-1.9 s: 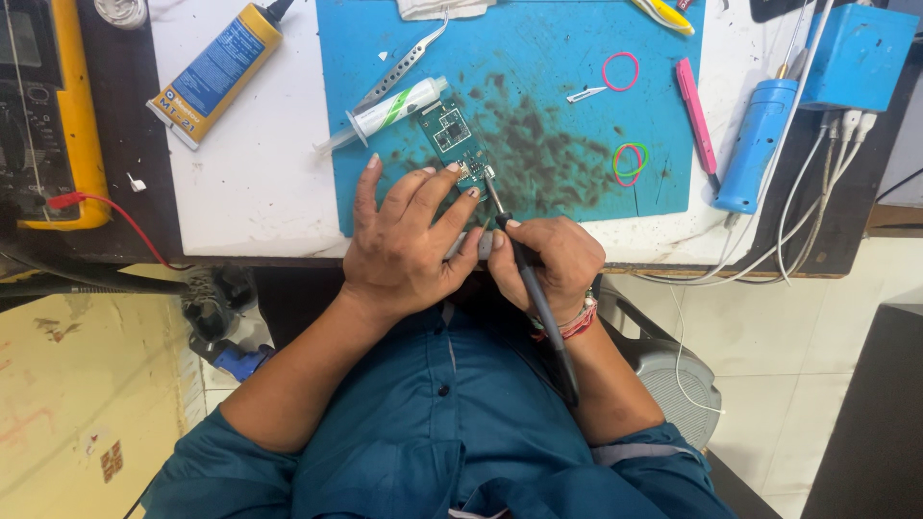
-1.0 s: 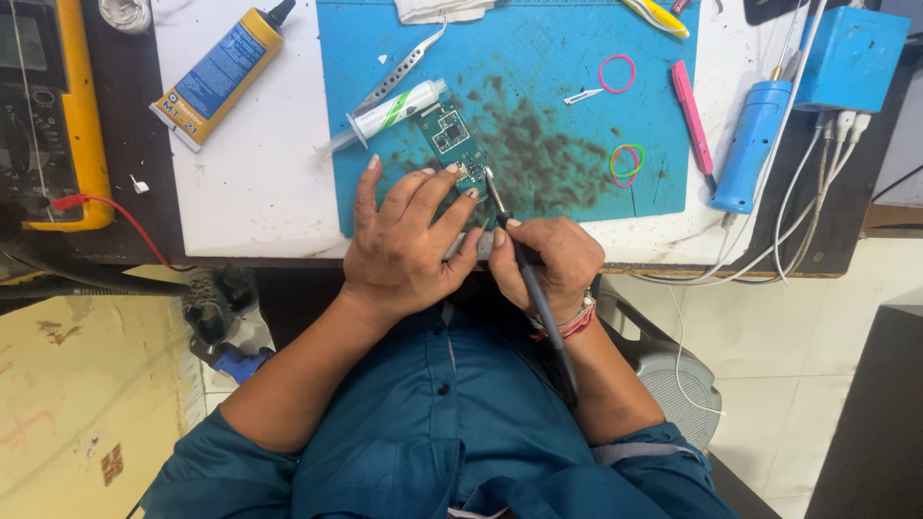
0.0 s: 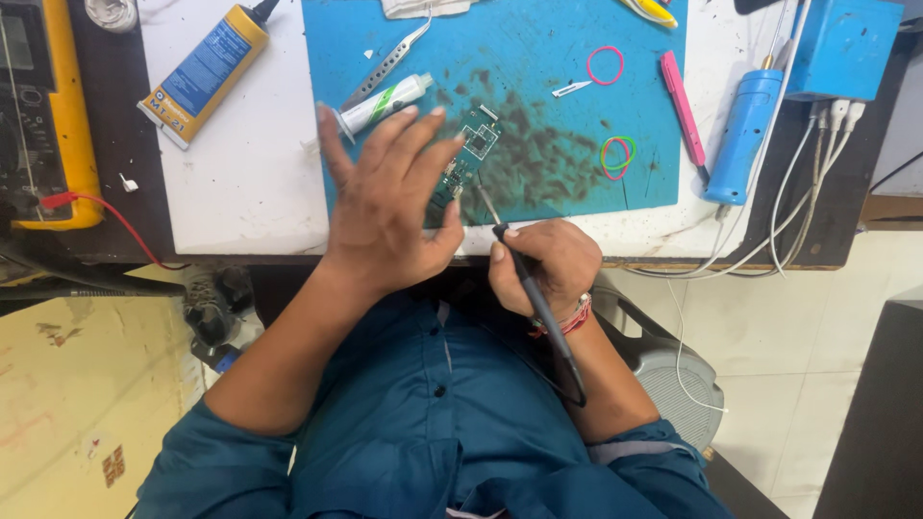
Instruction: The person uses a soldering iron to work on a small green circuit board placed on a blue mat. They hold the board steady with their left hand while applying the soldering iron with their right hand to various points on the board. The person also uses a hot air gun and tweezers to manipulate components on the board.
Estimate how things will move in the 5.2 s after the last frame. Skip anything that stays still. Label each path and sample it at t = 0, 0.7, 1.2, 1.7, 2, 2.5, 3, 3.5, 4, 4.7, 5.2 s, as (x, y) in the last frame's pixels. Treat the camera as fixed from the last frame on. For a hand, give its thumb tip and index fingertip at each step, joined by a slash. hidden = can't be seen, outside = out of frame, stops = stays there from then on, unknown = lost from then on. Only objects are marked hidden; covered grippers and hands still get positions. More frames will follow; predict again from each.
small green circuit board: (467, 159) (461, 164) (462, 161) (474, 143) stops
white and green flux syringe: (376, 110) (376, 110) (376, 110) (376, 110) (376, 110) (376, 110) (342, 64) (332, 59) stops
left hand: (457, 209)/(454, 146) (454, 230)/(443, 218) (453, 230)/(438, 222) (457, 233)/(456, 207) (458, 231)/(443, 181) (448, 221)/(432, 172) (344, 99)/(322, 60) (438, 209)/(437, 180) (450, 213)/(448, 191) stops
right hand: (502, 239)/(513, 235) (481, 247)/(493, 241) (484, 247)/(495, 245) (496, 236)/(508, 234) (497, 233)/(512, 226) (493, 230)/(508, 223) (493, 231)/(508, 226) stops

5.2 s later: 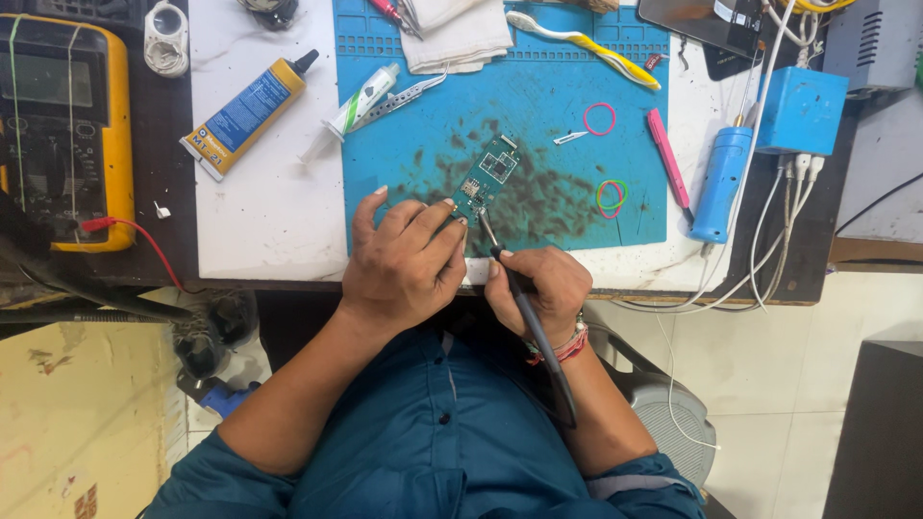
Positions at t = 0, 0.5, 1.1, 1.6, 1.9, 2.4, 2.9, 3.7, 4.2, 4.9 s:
soldering iron with dark handle: (518, 293) (516, 294) (516, 294) (516, 295) (517, 294) (517, 294) (517, 294) (520, 296) (536, 286) (546, 277)
right hand: (496, 263)/(509, 258) (495, 264)/(507, 257) (494, 264)/(506, 259) (493, 266)/(508, 259) (494, 265)/(507, 258) (495, 265)/(508, 259) (495, 266)/(508, 259) (500, 265)/(511, 260) (517, 253)/(533, 242) (518, 244)/(537, 236)

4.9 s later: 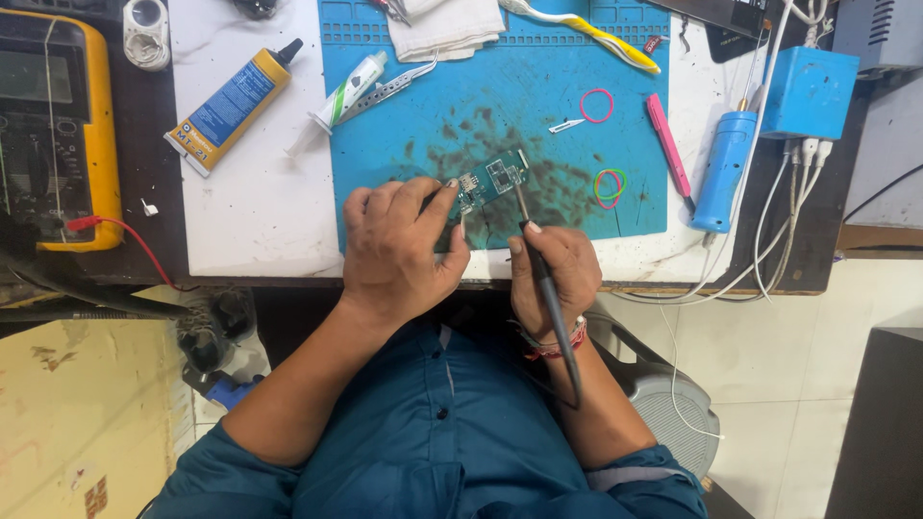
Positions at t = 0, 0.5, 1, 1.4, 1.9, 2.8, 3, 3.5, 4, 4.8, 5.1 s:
soldering iron with dark handle: (539, 271) (548, 279) (543, 275) (539, 271) (537, 271) (536, 271) (536, 271) (535, 272) (534, 272) (546, 273) (515, 240)
left hand: (458, 229)/(450, 187) (461, 231)/(454, 170) (451, 233)/(457, 197) (458, 238)/(463, 208) (457, 238)/(463, 208) unknown
right hand: (511, 237)/(529, 229) (517, 248)/(530, 235) (512, 240)/(524, 235) (507, 236)/(519, 233) (504, 235)/(516, 233) (504, 236)/(515, 232) (503, 236)/(514, 233) (501, 236)/(512, 233) (501, 235)/(514, 232) (519, 231)/(526, 215) (494, 225)/(518, 180)

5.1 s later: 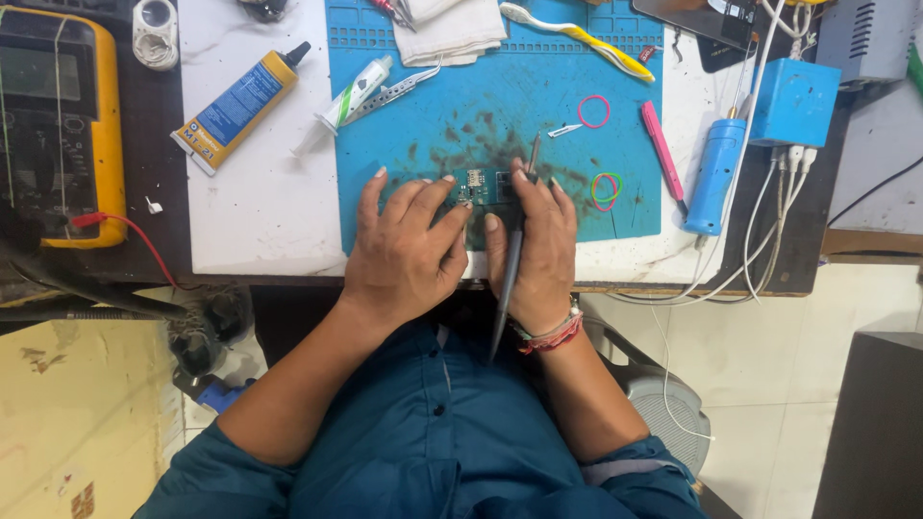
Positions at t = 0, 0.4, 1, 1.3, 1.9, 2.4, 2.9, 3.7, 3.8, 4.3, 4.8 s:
soldering iron with dark handle: (518, 235) (518, 246) (534, 257) (527, 275) (519, 272) stops
right hand: (497, 220)/(522, 176) (494, 223)/(520, 183) (512, 240)/(526, 204) (501, 240)/(514, 233) (491, 239)/(503, 234) stops

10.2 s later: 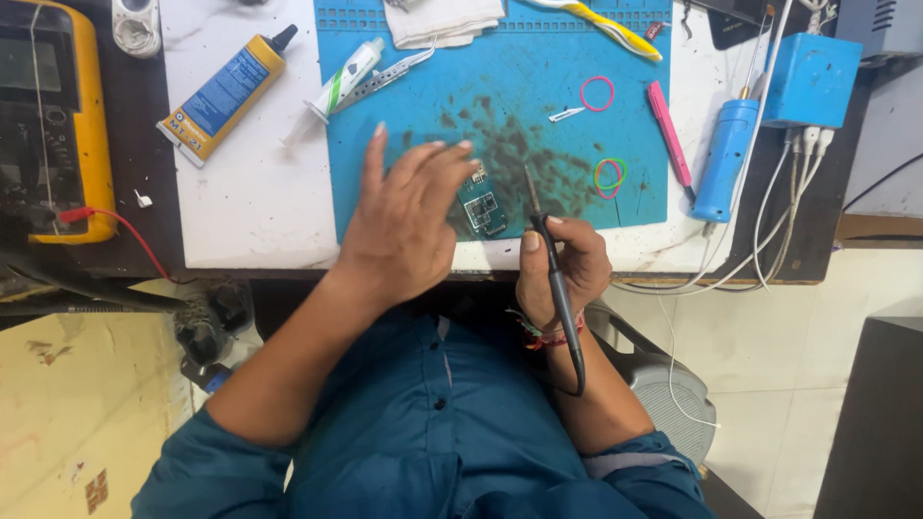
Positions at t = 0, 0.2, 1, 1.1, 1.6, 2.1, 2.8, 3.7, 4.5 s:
small green circuit board: (477, 195) (470, 195) (466, 176) stops
soldering iron with dark handle: (552, 267) (556, 268) (539, 260) (537, 259) stops
left hand: (442, 221)/(466, 164) (448, 219)/(478, 160) (469, 231)/(452, 185) (471, 232)/(453, 186) stops
right hand: (533, 235)/(554, 222) (535, 235)/(555, 221) (503, 222)/(519, 212) (506, 222)/(519, 216) (500, 226)/(514, 230) stops

